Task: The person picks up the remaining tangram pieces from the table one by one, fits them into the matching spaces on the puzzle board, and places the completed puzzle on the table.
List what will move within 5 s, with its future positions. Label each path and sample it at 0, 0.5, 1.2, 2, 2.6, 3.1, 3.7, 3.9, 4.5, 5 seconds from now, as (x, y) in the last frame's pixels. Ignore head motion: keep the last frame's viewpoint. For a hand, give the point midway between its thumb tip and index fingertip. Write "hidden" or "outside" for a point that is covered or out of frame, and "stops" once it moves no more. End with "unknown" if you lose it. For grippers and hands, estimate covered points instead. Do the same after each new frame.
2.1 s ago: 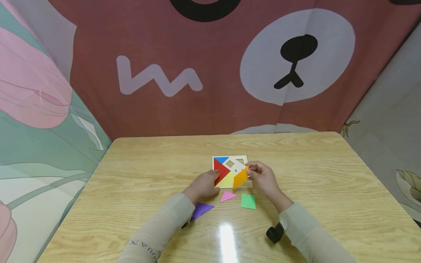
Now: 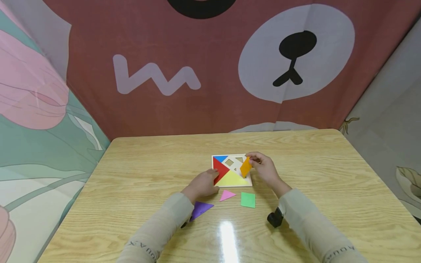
right hand: (250, 159) (248, 159) (245, 162) (243, 163) (241, 164) (240, 164) (240, 164) stops

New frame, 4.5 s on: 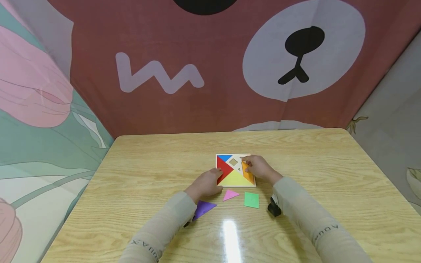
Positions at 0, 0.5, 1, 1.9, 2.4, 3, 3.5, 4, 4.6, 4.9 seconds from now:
right hand: (245, 165) (245, 167) (245, 167) (245, 168) (246, 169) (248, 173) (250, 177) (249, 182) (249, 189) (249, 191)

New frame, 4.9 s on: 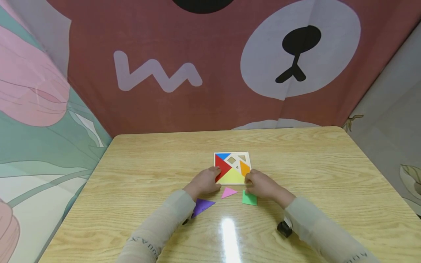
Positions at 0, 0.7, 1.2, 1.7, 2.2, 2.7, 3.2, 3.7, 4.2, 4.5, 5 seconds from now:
green square tangram piece: (249, 198) (249, 198) (248, 197) (248, 197) (250, 198) (251, 196) (250, 193) (245, 185) (244, 178) (243, 173) (241, 168)
right hand: (247, 189) (249, 196) (249, 198) (249, 199) (251, 196) (253, 191) (252, 188) (250, 180) (249, 174) (249, 170) (247, 164)

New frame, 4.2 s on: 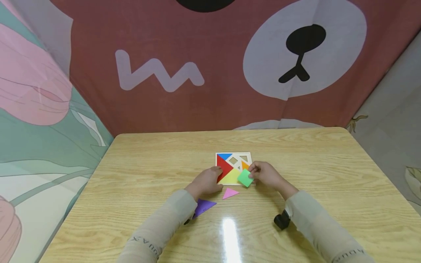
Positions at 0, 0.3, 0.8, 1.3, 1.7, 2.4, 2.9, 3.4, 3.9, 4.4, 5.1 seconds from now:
green square tangram piece: (246, 178) (245, 173) (243, 168) (242, 164) (239, 162) (237, 161) (235, 160) stops
right hand: (251, 175) (251, 171) (249, 165) (248, 161) (245, 159) (243, 159) (242, 158) (241, 157) (239, 158) (238, 159) (236, 160)

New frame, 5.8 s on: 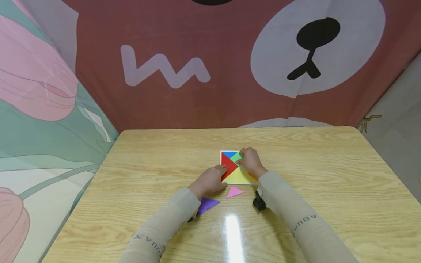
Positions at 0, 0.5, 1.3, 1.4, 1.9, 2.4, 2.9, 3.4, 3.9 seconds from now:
right hand: (239, 158) (240, 158) (243, 162) (243, 164) (240, 173) (239, 180) (238, 186) (236, 191) (235, 191)

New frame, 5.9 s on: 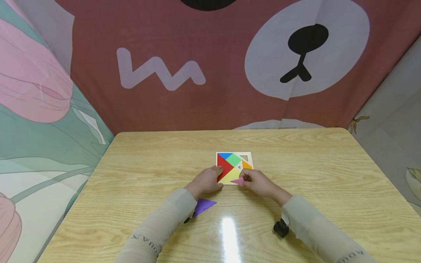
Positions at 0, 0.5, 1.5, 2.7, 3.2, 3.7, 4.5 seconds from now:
small pink triangle tangram piece: (239, 181) (243, 173) (243, 164) (241, 166) stops
right hand: (242, 183) (247, 174) (249, 162) (244, 162) (243, 163) (242, 162) (240, 164)

